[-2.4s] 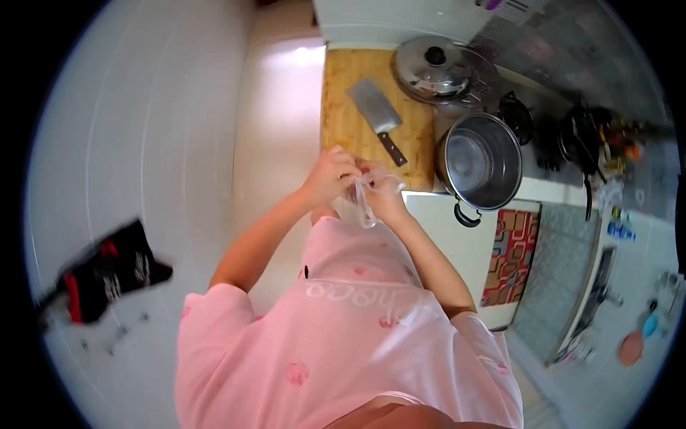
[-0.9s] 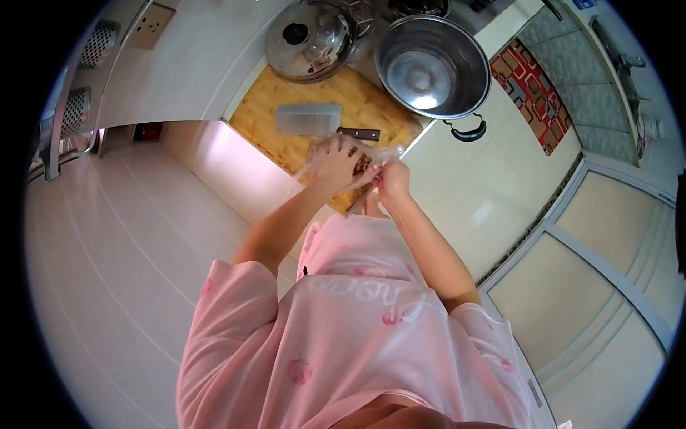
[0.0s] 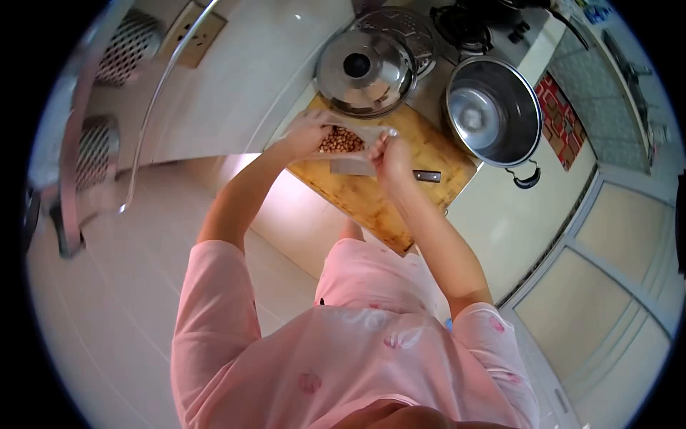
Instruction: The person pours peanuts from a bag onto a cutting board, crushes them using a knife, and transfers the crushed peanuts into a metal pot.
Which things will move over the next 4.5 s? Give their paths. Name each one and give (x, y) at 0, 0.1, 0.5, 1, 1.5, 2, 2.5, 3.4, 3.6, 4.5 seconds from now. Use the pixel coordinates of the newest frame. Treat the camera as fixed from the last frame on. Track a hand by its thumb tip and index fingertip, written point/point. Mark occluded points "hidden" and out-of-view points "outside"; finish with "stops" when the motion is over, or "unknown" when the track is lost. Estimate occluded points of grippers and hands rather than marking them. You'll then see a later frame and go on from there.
cleaver with dark handle: (362, 168) (362, 168) (377, 164) (398, 188) (422, 234) (425, 209) (426, 207) (426, 206) (428, 204) (432, 207)
handful of peanuts: hidden hidden hidden hidden (368, 193) (399, 187) (404, 186) (400, 191) stops
left hand: (323, 141)/(329, 130) (327, 133)/(332, 125) (335, 125)/(342, 123) (351, 125)/(352, 127) (382, 193)/(383, 192) (399, 195)/(407, 187) (400, 196)/(414, 189) (394, 198)/(395, 164) (404, 202)/(402, 166) (349, 136)/(344, 126)
right hand: (382, 139)/(384, 138) (389, 126)/(388, 125) (410, 183)/(416, 168) (423, 222)/(427, 209) (419, 288)/(419, 279) (419, 261)/(417, 251) (421, 259)/(417, 249) (424, 258)/(422, 248) (425, 257)/(423, 248) (431, 260)/(428, 251)

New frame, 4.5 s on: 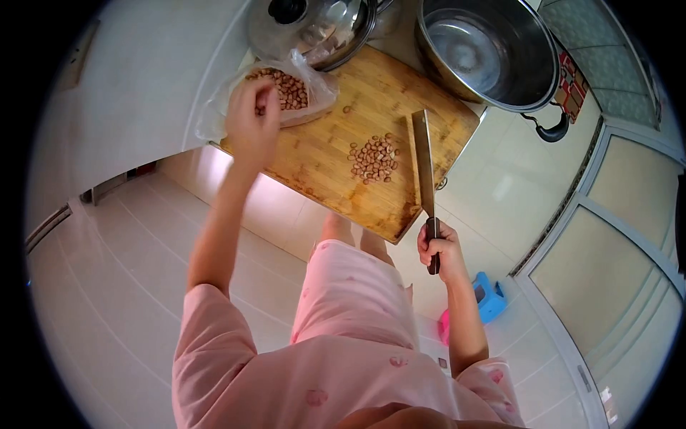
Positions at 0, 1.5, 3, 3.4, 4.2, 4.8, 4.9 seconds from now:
clear plastic bag of peanuts: (281, 93) (286, 108) (283, 108) (283, 108) (283, 108) (241, 138) (244, 139)
cleaver with dark handle: (426, 176) (433, 186) (432, 186) (433, 170) (423, 136) stops
left hand: (280, 95)/(272, 83) (327, 136)/(323, 134) (331, 157)/(335, 153) (357, 167)/(356, 154) (264, 133)/(231, 126) (176, 150)/(185, 145) (183, 155)/(176, 145)
right hand: (431, 252)/(426, 239) (431, 257)/(430, 247) (432, 257)/(429, 245) (434, 236)/(436, 233) (423, 200)/(438, 182) (217, 128)/(222, 131) (207, 127)/(211, 126)

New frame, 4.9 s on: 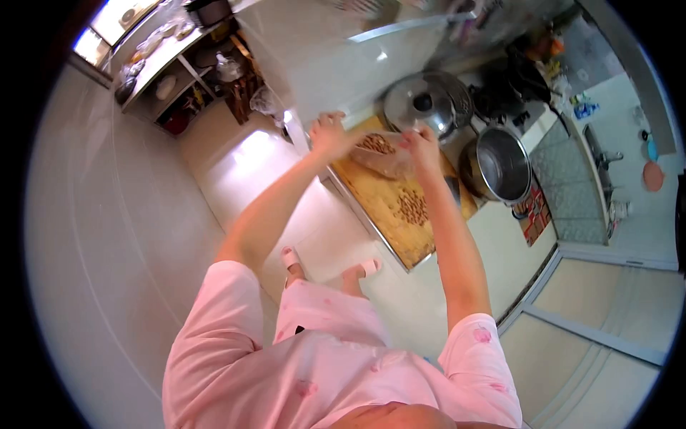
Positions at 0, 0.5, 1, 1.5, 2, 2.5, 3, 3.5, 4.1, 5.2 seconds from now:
clear plastic bag of peanuts: (376, 151) (322, 176) (300, 230) (406, 247) (441, 266) (410, 259) (256, 233) (176, 186) (155, 97) (149, 56)
left hand: (345, 130)/(341, 121) (287, 173)/(281, 153) (305, 235)/(308, 225) (409, 262)/(404, 257) (425, 178)/(414, 183) (404, 165)/(412, 173) (234, 234)/(237, 232) (148, 196)/(155, 198) (140, 78)/(141, 80) (257, 187)/(270, 185)
right hand: (409, 132)/(407, 133) (307, 139)/(313, 138) (292, 226)/(291, 216) (422, 284)/(424, 264) (476, 296)/(472, 285) (451, 280)/(442, 270) (266, 225)/(260, 220) (153, 150)/(153, 149) (141, 102)/(147, 96) (270, 227)/(276, 228)

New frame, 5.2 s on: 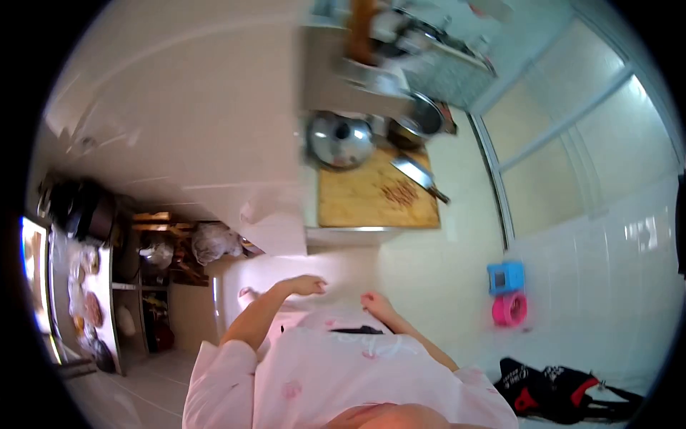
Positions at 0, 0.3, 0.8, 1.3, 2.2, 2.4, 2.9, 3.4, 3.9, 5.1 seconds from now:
left hand: (318, 291)/(319, 282) (384, 236)/(378, 221) (402, 183)/(394, 166) (419, 190)/(412, 174) (411, 160)/(397, 149) (410, 159)/(399, 148) (408, 157)/(395, 148) (410, 164)/(399, 154) (408, 161)/(395, 152) (406, 182)/(405, 179)
right hand: (358, 300)/(358, 297) (395, 275)/(394, 273) (440, 194)/(441, 185) (438, 186)/(437, 181) (441, 182)/(441, 179) (441, 182)/(443, 182) (438, 182)/(442, 183) (442, 189)/(446, 186) (439, 184)/(441, 182) (431, 184)/(426, 180)

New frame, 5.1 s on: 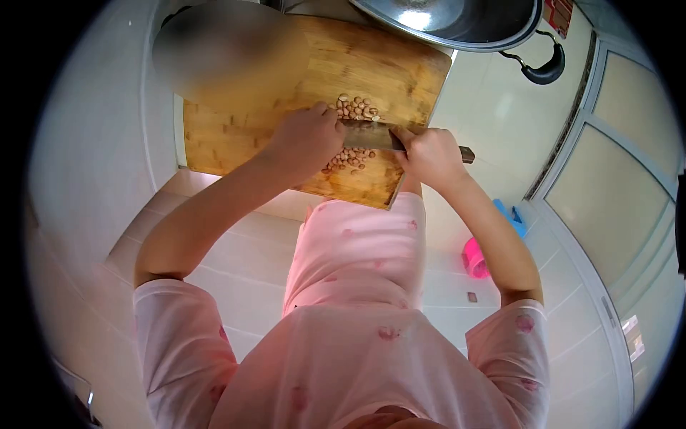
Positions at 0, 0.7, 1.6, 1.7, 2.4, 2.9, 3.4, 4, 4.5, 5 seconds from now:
cleaver with dark handle: (377, 136) (388, 134) (380, 135) (376, 136) (374, 123) (365, 119) (378, 119) (365, 112) (375, 109) (367, 101)
left hand: (323, 141)/(325, 134) (328, 135)/(328, 132) (326, 138)/(329, 130) (325, 142)/(329, 131) (326, 133)/(327, 126) (315, 133)/(322, 117) (330, 136)/(329, 123) (315, 127)/(320, 115) (326, 126)/(325, 116) (315, 119)/(321, 108)
right hand: (400, 152)/(398, 132) (464, 278)/(468, 266) (428, 166)/(431, 125) (414, 163)/(410, 127) (413, 136)/(407, 121) (413, 129)/(418, 131) (418, 127)/(408, 111) (408, 124)/(413, 126) (417, 120)/(414, 109) (407, 111)/(414, 112)

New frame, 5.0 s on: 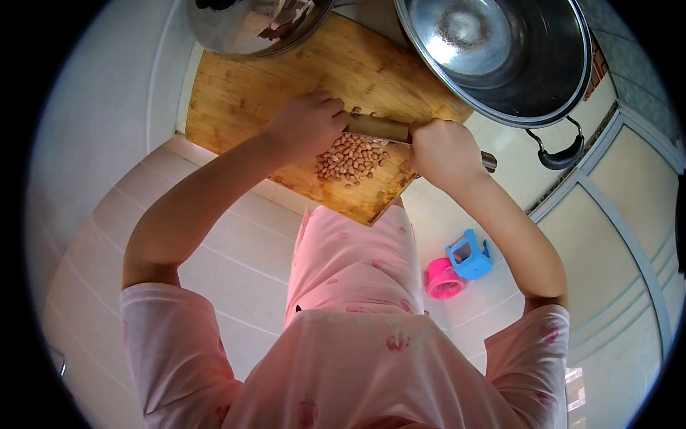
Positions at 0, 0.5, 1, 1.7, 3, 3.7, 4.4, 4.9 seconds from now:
cleaver with dark handle: (384, 129) (390, 128) (386, 121) (382, 123) (384, 151) (388, 156) (386, 150) (385, 148)
left hand: (328, 131)/(337, 121) (336, 126)/(340, 118) (331, 121)/(337, 111) (332, 115)/(340, 107) (333, 136)/(347, 124) (340, 151)/(344, 143) (340, 145)/(342, 142) (340, 137)/(343, 131)
right hand: (418, 150)/(425, 152) (423, 152)/(424, 148) (421, 145)/(427, 144) (414, 154)/(421, 154) (409, 185)/(412, 177) (416, 177)/(417, 167) (419, 173)/(422, 168) (415, 174)/(417, 172)

